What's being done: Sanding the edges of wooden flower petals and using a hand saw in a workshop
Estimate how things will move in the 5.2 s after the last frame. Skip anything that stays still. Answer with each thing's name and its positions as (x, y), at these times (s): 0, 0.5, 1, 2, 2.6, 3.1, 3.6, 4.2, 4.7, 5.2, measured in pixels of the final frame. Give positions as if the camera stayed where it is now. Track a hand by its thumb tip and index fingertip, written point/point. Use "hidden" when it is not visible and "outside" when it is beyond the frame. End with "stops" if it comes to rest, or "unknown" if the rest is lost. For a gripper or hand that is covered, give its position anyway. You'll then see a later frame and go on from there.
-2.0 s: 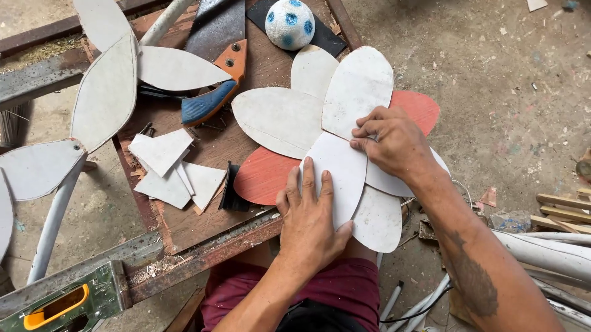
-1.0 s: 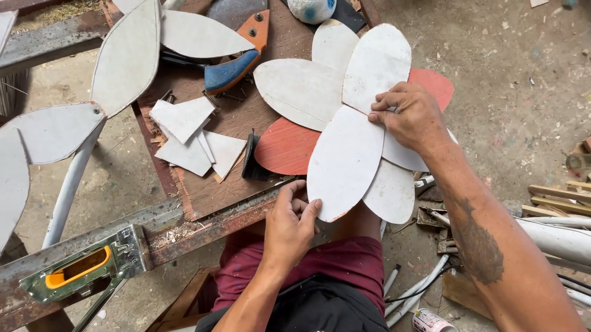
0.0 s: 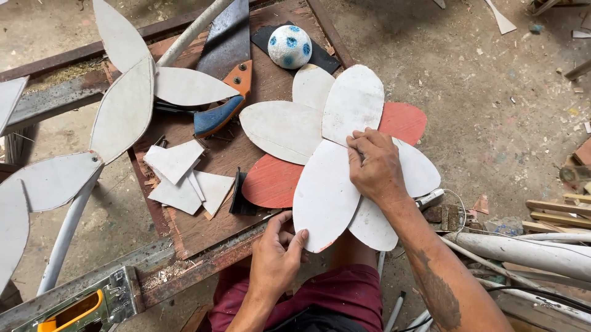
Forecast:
left hand: (304, 233)/(294, 214) (297, 110)/(299, 104) (327, 90)/(338, 74) (324, 93)/(334, 79) (356, 209)/(328, 160) (343, 172)/(326, 129) (343, 171)/(327, 131) (343, 171)/(327, 133) (340, 227)/(320, 190) (341, 243)/(322, 203)

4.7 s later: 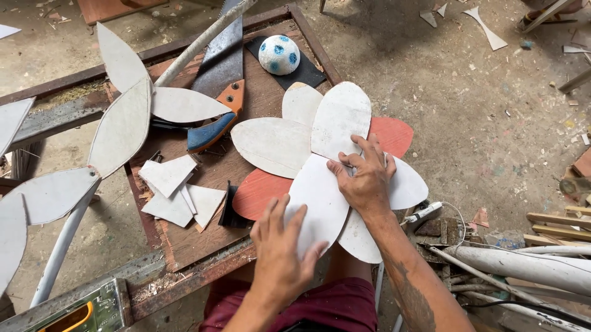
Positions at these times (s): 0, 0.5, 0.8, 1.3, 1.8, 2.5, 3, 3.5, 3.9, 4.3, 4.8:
left hand: (325, 242)/(305, 206) (327, 259)/(308, 219) (331, 256)/(307, 217) (329, 252)/(308, 209) (339, 245)/(307, 205) (325, 243)/(302, 199) (324, 247)/(301, 203) (326, 244)/(302, 200) (325, 244)/(301, 200) (323, 246)/(301, 202) (315, 234)/(301, 203)
right hand: (330, 164)/(338, 162) (333, 161)/(339, 161) (341, 150)/(347, 147) (336, 153)/(365, 99) (345, 148)/(373, 105) (341, 150)/(379, 111) (338, 153)/(378, 113) (338, 153)/(378, 113) (337, 153)/(375, 115) (334, 154)/(373, 118) (337, 154)/(359, 129)

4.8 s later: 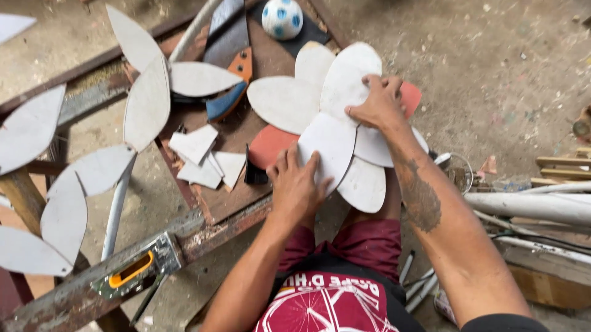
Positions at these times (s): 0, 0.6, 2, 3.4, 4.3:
white wooden petal with flat base: (328, 150) (324, 157) (327, 150) (325, 151) (319, 160)
left hand: (330, 181)/(316, 155) (314, 173)/(316, 160) (342, 184)/(323, 148) (335, 167)/(317, 142) (296, 107)/(301, 90)
right hand: (346, 109)/(366, 83) (348, 109)/(356, 101) (339, 114)/(350, 109) (340, 119)/(344, 117) (342, 118)/(343, 114)

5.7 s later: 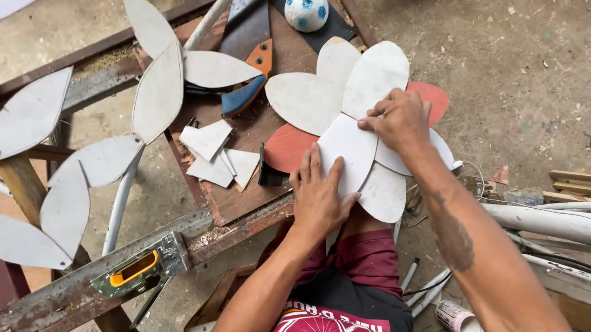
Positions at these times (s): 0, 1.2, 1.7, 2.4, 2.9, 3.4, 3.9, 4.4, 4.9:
white wooden petal with flat base: (345, 157) (345, 157) (346, 155) (341, 166) stops
left hand: (359, 196)/(341, 160) (358, 195)/(340, 161) (359, 197)/(340, 162) (316, 184)/(314, 173) (316, 183)/(315, 176) (318, 185)/(316, 177) (316, 183)/(318, 178) (317, 184)/(317, 180) (310, 188)/(311, 178)

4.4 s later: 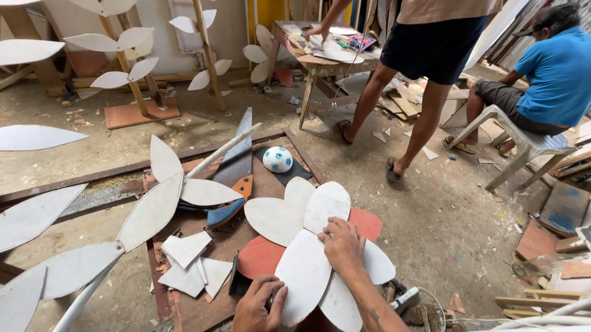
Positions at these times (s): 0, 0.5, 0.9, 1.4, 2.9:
right hand: (322, 237)/(323, 234) (322, 236)/(325, 233) (321, 233)/(337, 215) stops

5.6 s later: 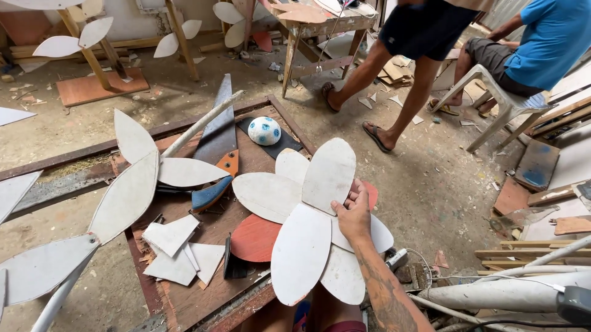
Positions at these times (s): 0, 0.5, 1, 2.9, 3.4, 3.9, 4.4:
white wooden petal with flat base and smudges: (329, 175) (334, 177) (318, 215) (157, 264) (241, 117) (273, 129) (266, 136)
white wooden petal with flat base: (300, 254) (300, 254) (300, 254) (90, 258) (234, 90) (234, 122) (234, 151)
bunch of long white wooden petals: hidden (392, 86) (392, 86) (275, 174) (360, 117) (404, 194) (333, 212)
right hand: (333, 203)/(360, 181) (357, 194)/(361, 188) (336, 234)/(337, 216) (313, 185)/(295, 153) (371, 166)/(389, 129) (396, 235)/(417, 227) (341, 246)/(345, 238)

